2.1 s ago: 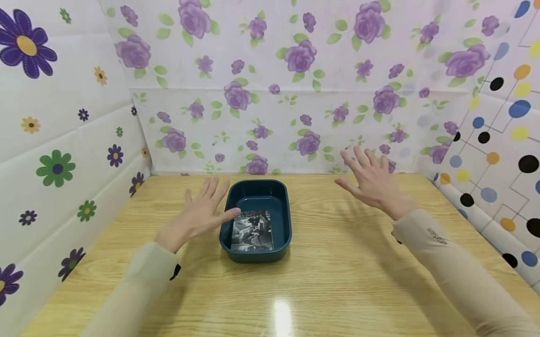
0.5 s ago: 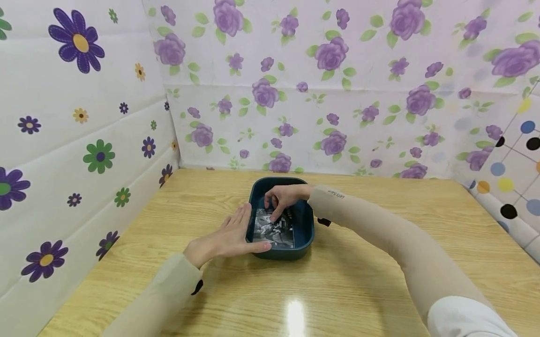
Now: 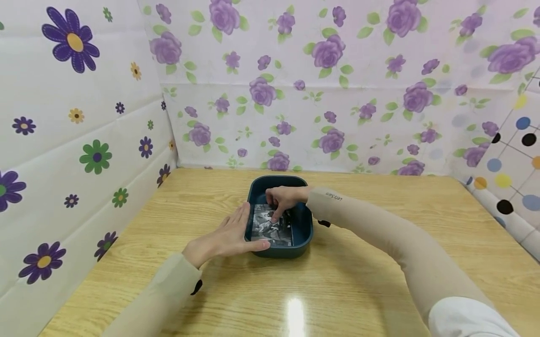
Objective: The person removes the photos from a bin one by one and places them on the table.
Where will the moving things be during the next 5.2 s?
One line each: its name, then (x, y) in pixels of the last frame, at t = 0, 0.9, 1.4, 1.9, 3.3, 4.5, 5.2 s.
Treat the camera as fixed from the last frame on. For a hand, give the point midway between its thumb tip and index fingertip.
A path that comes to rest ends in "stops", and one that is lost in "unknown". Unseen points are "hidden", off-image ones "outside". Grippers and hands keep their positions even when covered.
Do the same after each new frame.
dark black-and-white scene photo: (273, 226) (307, 185) (342, 200) (341, 206) hidden (344, 210) (344, 210)
dark reddish color photo: hidden (275, 223) (275, 223) (275, 223) (275, 223) (344, 179) (380, 208)
right hand: (266, 211) (300, 168) (335, 184) (330, 192) (270, 210) (336, 165) (369, 195)

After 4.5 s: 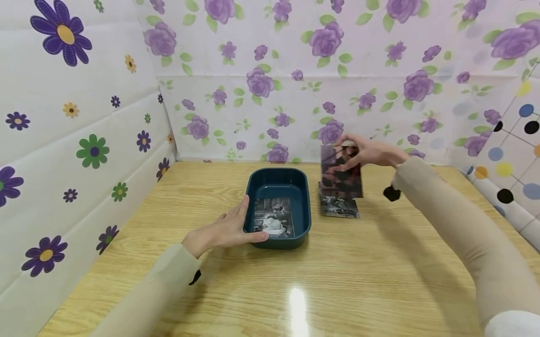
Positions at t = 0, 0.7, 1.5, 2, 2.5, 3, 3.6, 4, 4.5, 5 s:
dark reddish color photo: (342, 171) (380, 200) stops
black-and-white photo of a figure in a white dress: (273, 218) (273, 218) (273, 218) (273, 218) (273, 217) (272, 204) (332, 167) (408, 186) (423, 202) (420, 204)
right hand: (335, 158) (369, 187) (322, 167) (269, 193) (272, 205) (270, 189) (331, 154) (399, 170) (409, 187) unknown

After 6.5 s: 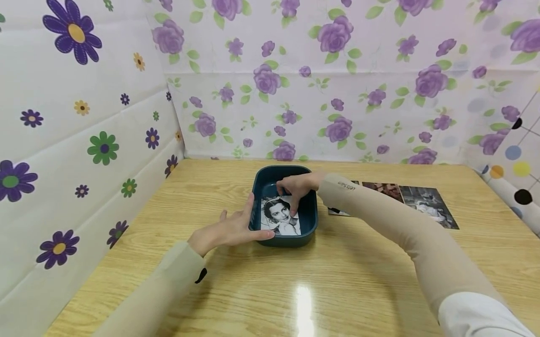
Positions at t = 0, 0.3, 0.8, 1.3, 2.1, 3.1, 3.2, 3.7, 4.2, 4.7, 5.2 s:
black-and-white close-up portrait photo: (280, 216) (280, 214) (281, 205) (292, 184) (380, 183) (485, 202) (484, 203) (478, 206) (475, 211) stops
right hand: (281, 204) (281, 201) (280, 188) (294, 170) (379, 166) (476, 184) (473, 186) (466, 191) (450, 183) (335, 170) (279, 197)

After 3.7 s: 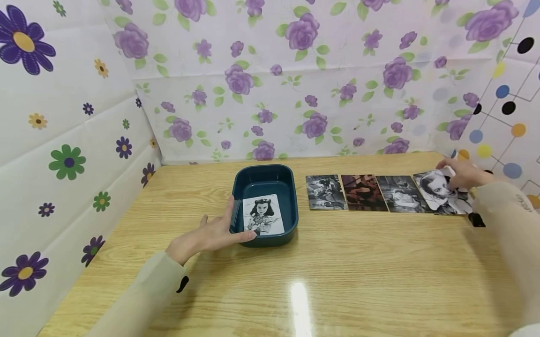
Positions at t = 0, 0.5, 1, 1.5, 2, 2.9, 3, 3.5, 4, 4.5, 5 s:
white photo of a woman with hair bows: (262, 215) (262, 215) (262, 215) (262, 215) (261, 215) (275, 181) (285, 178) (329, 209) (335, 235) stops
right hand: (435, 177) (421, 171) (311, 167) (258, 198) (258, 205) (275, 165) (285, 162) (326, 189) (329, 216) (309, 197) (259, 195)

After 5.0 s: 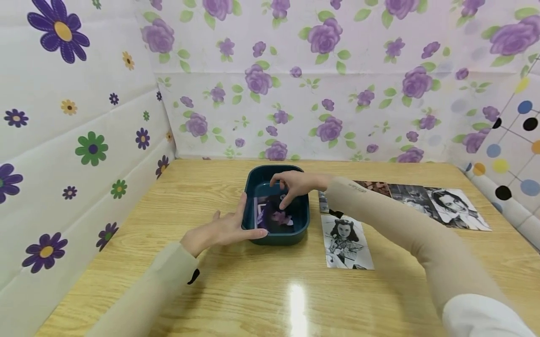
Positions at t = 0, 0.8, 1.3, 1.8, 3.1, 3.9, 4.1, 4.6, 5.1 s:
dark purple portrait photo: (273, 214) (274, 211) (276, 200) (318, 182) (395, 244) (391, 253) stops
bluish photo of a figure in black: hidden hidden hidden (273, 214) (273, 214) (273, 214) (272, 214) (272, 213) (280, 196)
right hand: (272, 194) (273, 200) (273, 183) (319, 170) (386, 225) (279, 191) (270, 199) (273, 202) (281, 178)

